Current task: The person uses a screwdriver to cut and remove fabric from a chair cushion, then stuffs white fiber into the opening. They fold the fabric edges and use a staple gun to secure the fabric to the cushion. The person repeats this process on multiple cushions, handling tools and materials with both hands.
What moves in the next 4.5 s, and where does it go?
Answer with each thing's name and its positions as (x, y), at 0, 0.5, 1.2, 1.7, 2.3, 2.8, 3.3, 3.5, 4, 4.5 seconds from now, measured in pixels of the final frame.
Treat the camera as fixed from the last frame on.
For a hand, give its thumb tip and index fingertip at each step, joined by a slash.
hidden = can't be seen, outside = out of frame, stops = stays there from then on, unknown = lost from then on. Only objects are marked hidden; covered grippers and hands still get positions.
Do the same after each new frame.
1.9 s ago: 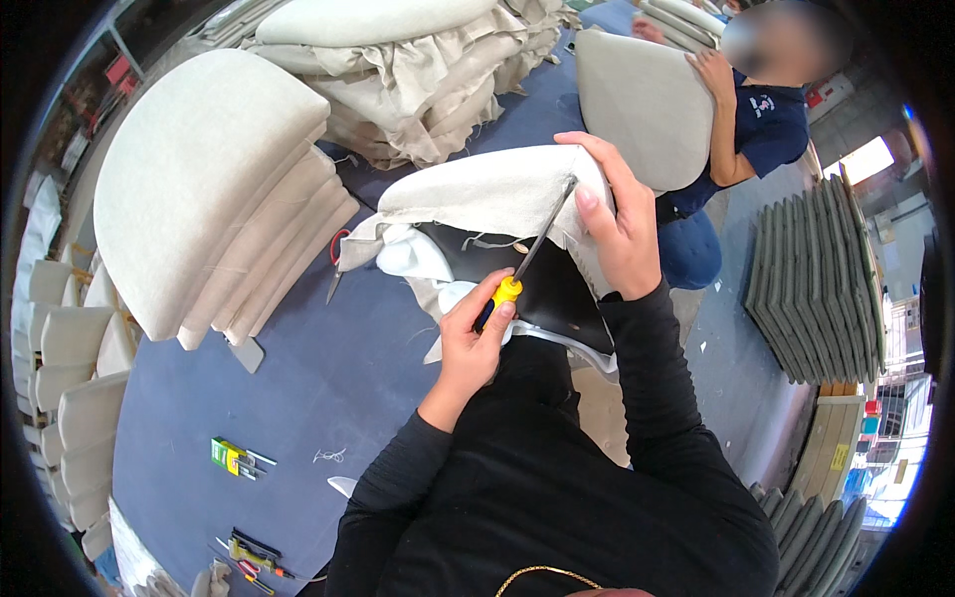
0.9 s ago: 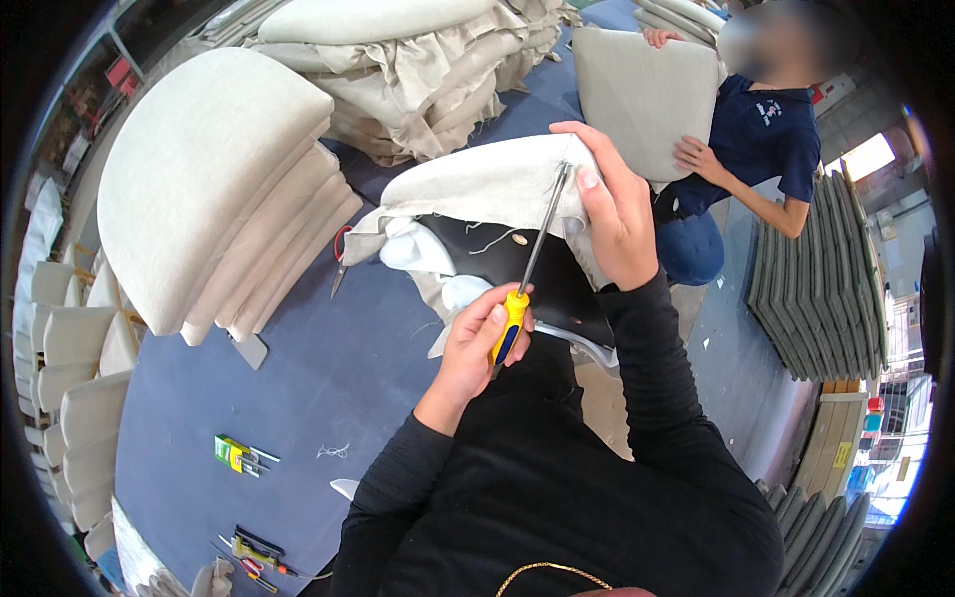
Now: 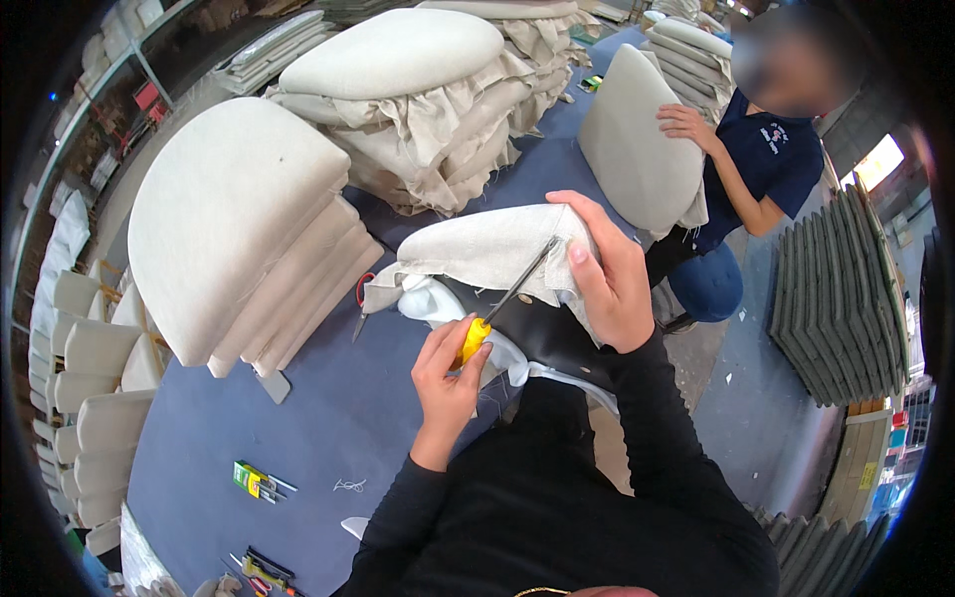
beige fabric-covered chair cushion: (500, 284) (514, 282) (526, 285) (534, 276) (530, 274) (551, 295) (552, 271) (542, 279) (518, 288) (533, 299)
yellow-handled screwdriver: (488, 318) (503, 308) (517, 314) (537, 322) (537, 332) (449, 356) (429, 431) (430, 413) hidden hidden
left hand: (488, 347)/(472, 316) (488, 337)/(475, 305) (494, 343)/(484, 309) (519, 358)/(506, 323) (485, 354)/(522, 360) (454, 389)/(446, 393) (425, 443)/(412, 440) (424, 429)/(413, 424) (548, 320)/(538, 286) (529, 250)/(522, 246)
right hand: (573, 243)/(560, 200) (582, 254)/(573, 204) (599, 260)/(587, 210) (604, 256)/(592, 208) (602, 255)/(590, 207) (595, 288)/(577, 225) (632, 250)/(617, 190) (630, 270)/(620, 205) (584, 262)/(581, 223) (612, 237)/(592, 219)

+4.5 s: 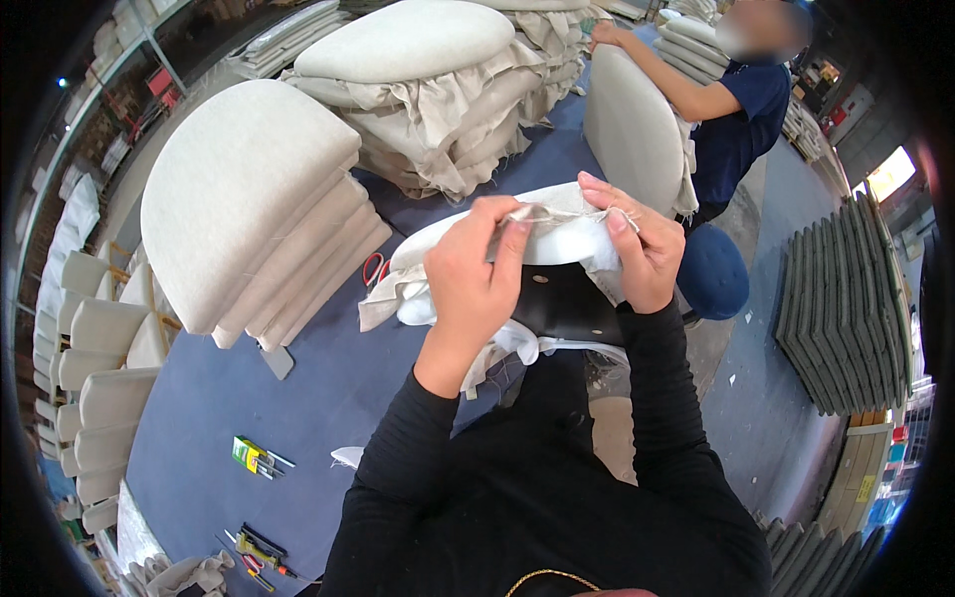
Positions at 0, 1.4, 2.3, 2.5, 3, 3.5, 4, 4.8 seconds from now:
beige fabric-covered chair cushion: (530, 269) (509, 246) (499, 265) (504, 273) (487, 277) (552, 284) (582, 287) (549, 278)
wad of white fiber: hidden hidden (508, 244) (501, 253) (522, 291) (494, 382) (619, 228) (644, 336)
left hand: (526, 221)/(519, 217) (445, 394)/(433, 378) (509, 259)/(505, 243) (500, 250)/(492, 247) (514, 318)/(496, 321) (498, 389)/(501, 375) (508, 296)/(457, 182) (483, 297)/(394, 234)
right hand: (608, 212)/(589, 193) (587, 216)/(577, 180) (539, 206)/(517, 187) (525, 215)/(501, 194) (524, 254)/(498, 237) (540, 265)/(519, 219) (616, 239)/(596, 227) (630, 345)/(652, 344)

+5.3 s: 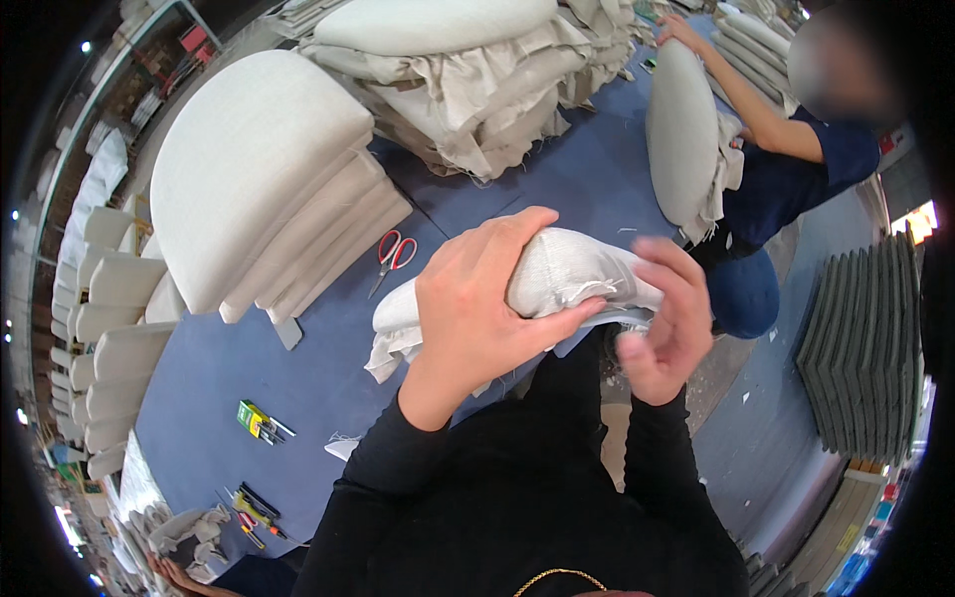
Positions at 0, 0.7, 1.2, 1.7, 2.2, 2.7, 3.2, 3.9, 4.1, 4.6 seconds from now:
beige fabric-covered chair cushion: (545, 291) (439, 299) (380, 298) (383, 324) (399, 331) (528, 316) (544, 319) (498, 307) (477, 323) (487, 310)
left hand: (576, 299)/(546, 218) (438, 302)/(415, 241) (406, 330)/(361, 269) (366, 393)/(387, 321) (419, 363)/(409, 265) (541, 373)/(560, 314) (490, 422)/(479, 319) (482, 400)/(468, 357) (480, 394)/(456, 336) (486, 372)/(476, 327)
right hand: (624, 320)/(639, 272) (479, 284)/(444, 237) (398, 291)/(377, 261) (375, 338)/(354, 292) (455, 295)/(426, 250) (629, 208)/(587, 185) (611, 199)/(573, 189) (540, 199)/(510, 213) (522, 215)/(498, 222) (524, 199)/(498, 212)

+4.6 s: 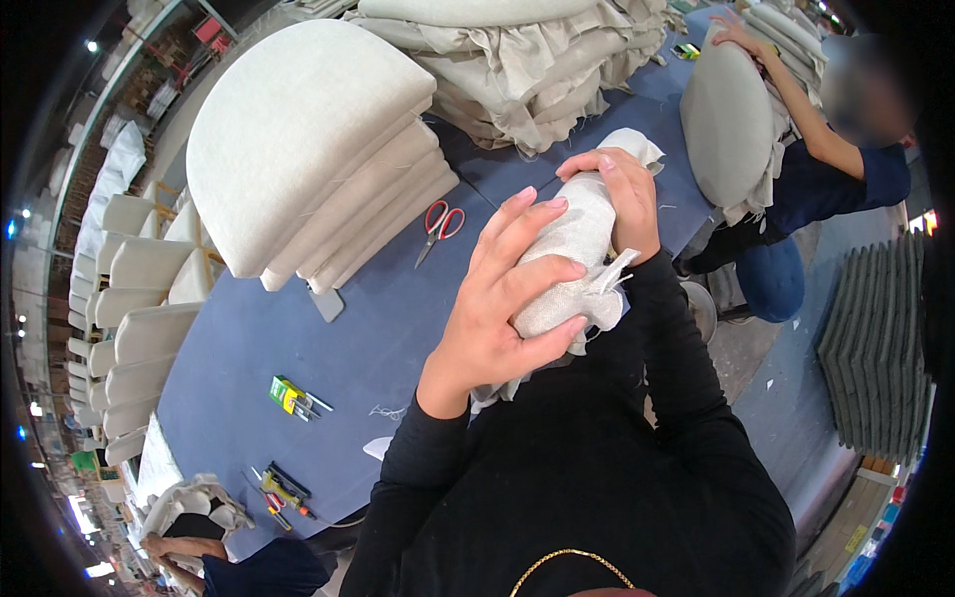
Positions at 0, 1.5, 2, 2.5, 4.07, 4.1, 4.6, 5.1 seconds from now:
beige fabric-covered chair cushion: (575, 261) (508, 313) (496, 321) (485, 307) (570, 263) (565, 261) (550, 256) (520, 260)
left hand: (576, 320)/(580, 268) (406, 259)/(441, 263) (438, 259)/(454, 276) (482, 275)/(497, 282) (543, 371)/(512, 285) (536, 373)/(504, 291) (531, 373)/(514, 344) (558, 290)/(516, 190)
right hand: (604, 160)/(574, 173) (560, 373)/(551, 278) (571, 363)/(541, 278) (549, 367)/(538, 278) (616, 225)/(586, 174) (624, 209)/(584, 171) (500, 143)/(472, 160) (446, 209)/(418, 189)

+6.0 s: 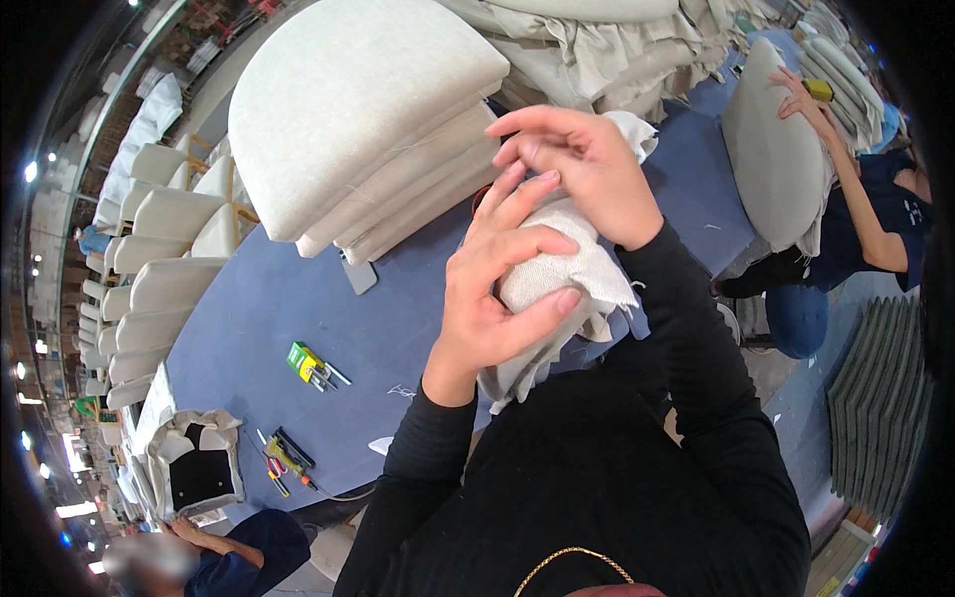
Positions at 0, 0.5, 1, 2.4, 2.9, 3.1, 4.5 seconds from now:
beige fabric-covered chair cushion: (560, 269) (550, 254) (553, 254) (577, 220) (600, 167) (594, 147) (597, 180)
left hand: (569, 293)/(564, 244) (528, 338)/(513, 305) (547, 296)/(522, 243) (587, 251)/(590, 191) (608, 136)/(611, 107) (599, 128)/(613, 103) (608, 190)/(608, 157)
right hand: (533, 154)/(496, 133) (537, 117)/(510, 152) (525, 132)/(512, 172) (591, 277)/(610, 223) (611, 171)/(618, 137) (617, 132)/(613, 99) (632, 153)/(608, 162)

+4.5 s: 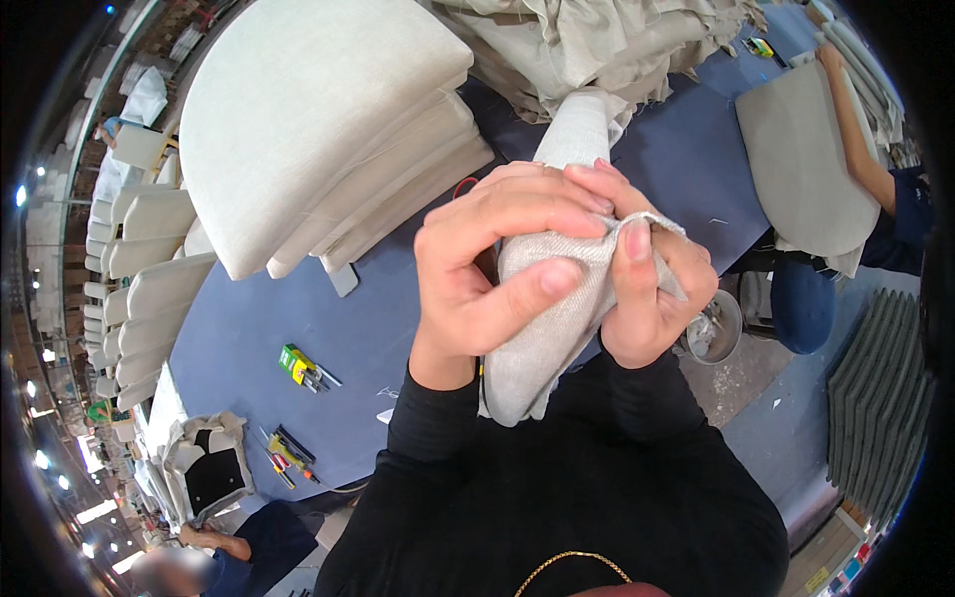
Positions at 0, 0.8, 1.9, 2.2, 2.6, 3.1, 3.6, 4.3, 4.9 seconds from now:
beige fabric-covered chair cushion: (564, 261) (552, 298) (506, 303) (520, 276) (571, 324) (560, 317) (536, 268) (563, 245) (567, 248)
yellow pneumatic staple gun: (683, 311) (683, 311) hidden hidden hidden (674, 252) (670, 235) (633, 332) (643, 342)
left hand: (576, 282)/(581, 230) (534, 322)/(473, 228) (540, 324)/(446, 254) (536, 323)/(454, 239) (648, 407)/(624, 314) (555, 366)/(522, 268) (528, 255)/(457, 183) (516, 229)/(462, 149) (524, 236)/(471, 161)
right hand: (617, 221)/(584, 222) (570, 299)/(558, 288) (518, 322)/(519, 284) (641, 267)/(579, 245) (666, 263)/(661, 252) (668, 281)/(675, 251) (665, 250)/(665, 245) (644, 310)/(645, 259) (647, 320)/(652, 268)

